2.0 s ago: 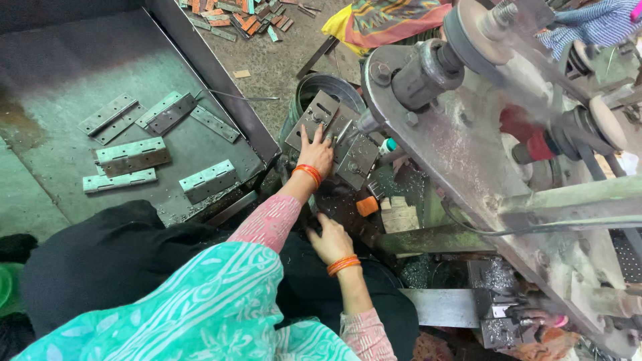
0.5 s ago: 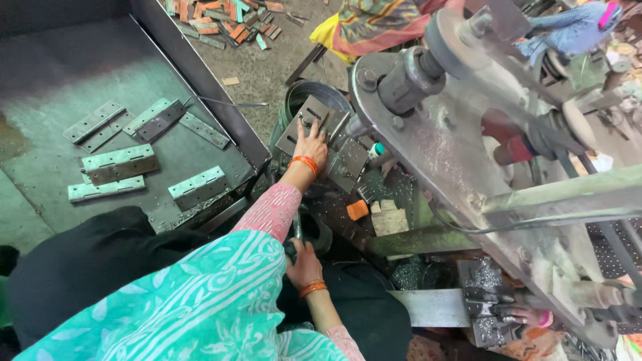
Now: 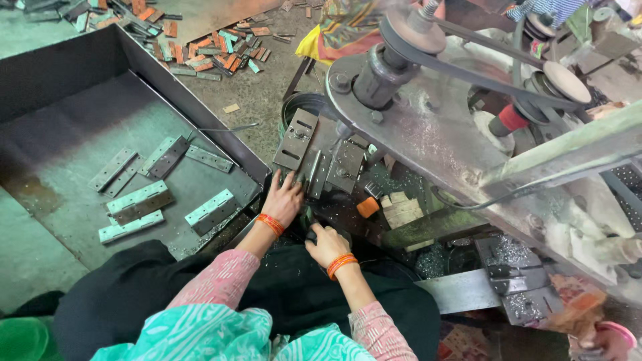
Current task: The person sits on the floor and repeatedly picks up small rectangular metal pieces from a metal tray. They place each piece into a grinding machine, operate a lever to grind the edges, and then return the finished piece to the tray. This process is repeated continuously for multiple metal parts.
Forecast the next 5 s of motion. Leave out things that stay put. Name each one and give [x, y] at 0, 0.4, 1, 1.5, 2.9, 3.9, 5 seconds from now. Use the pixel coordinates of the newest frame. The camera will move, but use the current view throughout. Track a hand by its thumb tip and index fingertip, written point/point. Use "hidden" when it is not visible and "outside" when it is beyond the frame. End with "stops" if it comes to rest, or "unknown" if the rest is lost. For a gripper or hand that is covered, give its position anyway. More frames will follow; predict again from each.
metal lever with black handle: [309, 219] [318, 212] [319, 225] [310, 225] [304, 237] [305, 224] [302, 219]
steel hinge: [314, 172] [323, 184] [319, 167] [316, 160] [310, 151] [314, 143] [314, 128]
left hand: [298, 199]/[297, 193] [305, 194]/[311, 181] [306, 184]/[302, 164] [313, 185]/[309, 173] [309, 176]/[306, 166] [310, 169]/[310, 157] [220, 212]/[212, 195]
right hand: [307, 242]/[312, 228] [319, 223]/[330, 204] [321, 202]/[321, 184] [307, 261]/[309, 240] [296, 267]/[300, 249] [304, 248]/[310, 232] [305, 246]/[308, 231]

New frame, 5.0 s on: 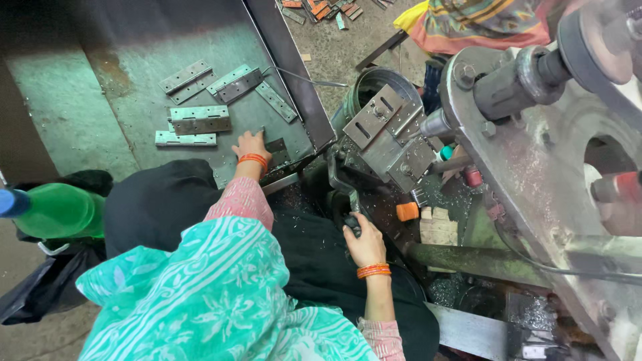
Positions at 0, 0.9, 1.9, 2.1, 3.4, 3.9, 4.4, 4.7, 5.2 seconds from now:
metal lever with black handle: [349, 198] [349, 209] [343, 214] [351, 199] [355, 197] [348, 207] [343, 217] [349, 202] [340, 217]
steel hinge: [267, 156] [379, 151] [384, 144] [387, 137] [399, 122] [400, 121] [401, 120] [398, 118] [405, 122]
left hand: [265, 155]/[263, 135] [371, 193]/[380, 160] [364, 172]/[375, 160] [367, 156]/[365, 153] [381, 143]/[380, 135] [384, 141]/[387, 126] [385, 141]/[387, 127] [381, 148]/[379, 140] [383, 146]/[382, 138]
right hand: [345, 227]/[352, 212] [338, 230]/[351, 210] [326, 243]/[337, 225] [345, 222]/[354, 208] [350, 215]/[360, 205] [335, 234]/[345, 219] [329, 243]/[339, 227] [339, 230]/[351, 213] [320, 246]/[332, 227]

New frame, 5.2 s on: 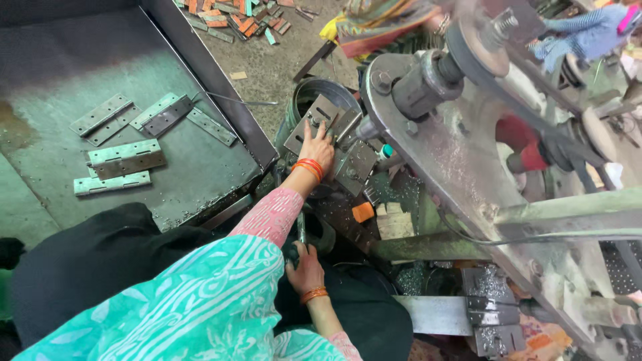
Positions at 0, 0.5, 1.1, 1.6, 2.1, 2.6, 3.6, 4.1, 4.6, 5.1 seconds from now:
metal lever with black handle: [301, 230] [310, 214] [313, 215] [322, 224] [322, 224] [318, 220] [305, 214] [306, 214] [302, 223] [297, 233]
steel hinge: [344, 128] [331, 149] [328, 162] [328, 174] [335, 166] [322, 161] [328, 145] [334, 138] [334, 135] [338, 130]
left hand: [329, 154]/[326, 147] [313, 183]/[307, 180] [304, 183]/[308, 175] [305, 172]/[308, 158] [311, 156]/[311, 134] [310, 189]/[321, 164] [316, 162]/[314, 153] [320, 161]/[320, 154] [323, 164]/[320, 159] [325, 153]/[324, 146]
right hand: [287, 262]/[295, 241] [304, 239]/[313, 222] [307, 240]/[314, 222] [331, 211]/[343, 193] [343, 190]/[345, 181] [317, 212]/[321, 195] [300, 237]/[308, 219] [297, 245]/[307, 224] [292, 255]/[299, 234] [284, 262]/[292, 243]

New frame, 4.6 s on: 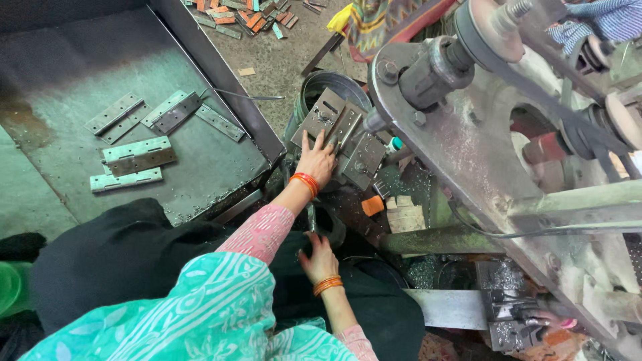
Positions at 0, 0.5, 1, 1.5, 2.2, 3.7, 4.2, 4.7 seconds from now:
metal lever with black handle: [311, 220] [306, 229] [311, 200] [311, 197] [314, 201] [317, 209] [311, 222] [308, 226]
steel hinge: [346, 132] [349, 127] [356, 121] [356, 121] [356, 121] [356, 121] [356, 121] hidden
steel hinge: [138, 155] [138, 155] [138, 155] [148, 151] [219, 171] [344, 145] [345, 148] [341, 140]
left hand: [333, 161]/[331, 156] [336, 151]/[335, 143] [234, 142]/[229, 125] [162, 140]/[162, 139] [220, 164]/[220, 158] [329, 184]/[339, 160] [333, 179]/[332, 159] [330, 158]/[325, 156]
right hand: [301, 251]/[308, 231] [292, 258]/[301, 239] [314, 231]/[321, 216] [314, 231]/[320, 216] [315, 234]/[321, 218] [311, 235]/[318, 217] [298, 255]/[306, 235] [294, 255]/[302, 235]

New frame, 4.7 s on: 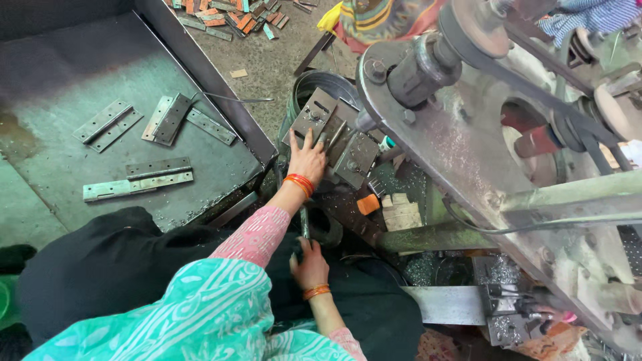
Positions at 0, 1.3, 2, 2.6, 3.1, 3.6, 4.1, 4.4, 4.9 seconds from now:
metal lever with black handle: [305, 226] [305, 227] [307, 214] [320, 221] [320, 221] [309, 223] [312, 210] [310, 218] [309, 220]
steel hinge: [334, 138] [341, 119] [325, 167] [342, 173] [330, 159] [333, 154] [332, 149] stops
left hand: [325, 156]/[321, 154] [331, 148]/[330, 141] [302, 190]/[306, 178] [323, 158]/[327, 150] [319, 190]/[316, 172] [320, 172]/[319, 165] stops
right hand: [291, 255]/[299, 235] [292, 255]/[299, 239] [304, 237]/[311, 222] [360, 188]/[362, 183] [328, 193]/[330, 173] [302, 252]/[307, 233] [307, 235]/[314, 217] [302, 251]/[309, 231] [299, 250]/[305, 233]

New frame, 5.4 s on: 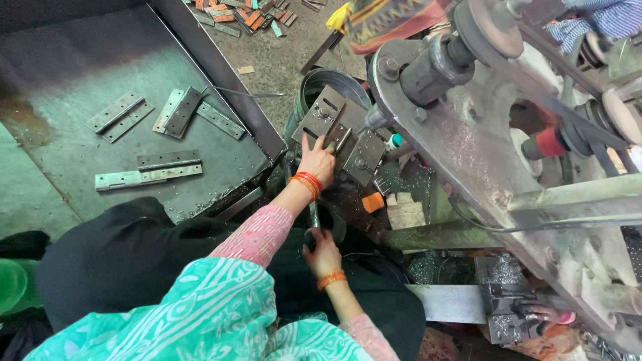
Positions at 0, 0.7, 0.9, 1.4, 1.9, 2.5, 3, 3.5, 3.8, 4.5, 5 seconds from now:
metal lever with black handle: [314, 218] [314, 219] [315, 216] [317, 207] [318, 209] [319, 210] [312, 223] [309, 199] [310, 200] [317, 200] [320, 202]
steel hinge: [340, 143] [338, 142] [343, 138] [342, 135] [347, 130] [350, 124] [355, 116] [353, 122] stops
steel hinge: [170, 164] [170, 164] [170, 164] [170, 164] [170, 164] [170, 164] [170, 164] [170, 164] [165, 168] [198, 174] [240, 145]
left hand: [326, 171]/[327, 165] [328, 168]/[329, 162] [328, 167]/[328, 159] [328, 155]/[326, 155] [333, 153]/[333, 150] [334, 155]/[333, 151] [342, 147]/[338, 140] [204, 155]/[203, 154] [192, 158]/[192, 155] [199, 174]/[206, 160] [223, 149]/[225, 125]
right hand: [304, 247]/[310, 231] [305, 248]/[311, 232] [305, 245]/[310, 232] [315, 231]/[320, 216] [312, 235]/[318, 220] [313, 236]/[321, 219] [299, 251]/[305, 236] [315, 232]/[319, 218] [316, 234]/[320, 219] stops

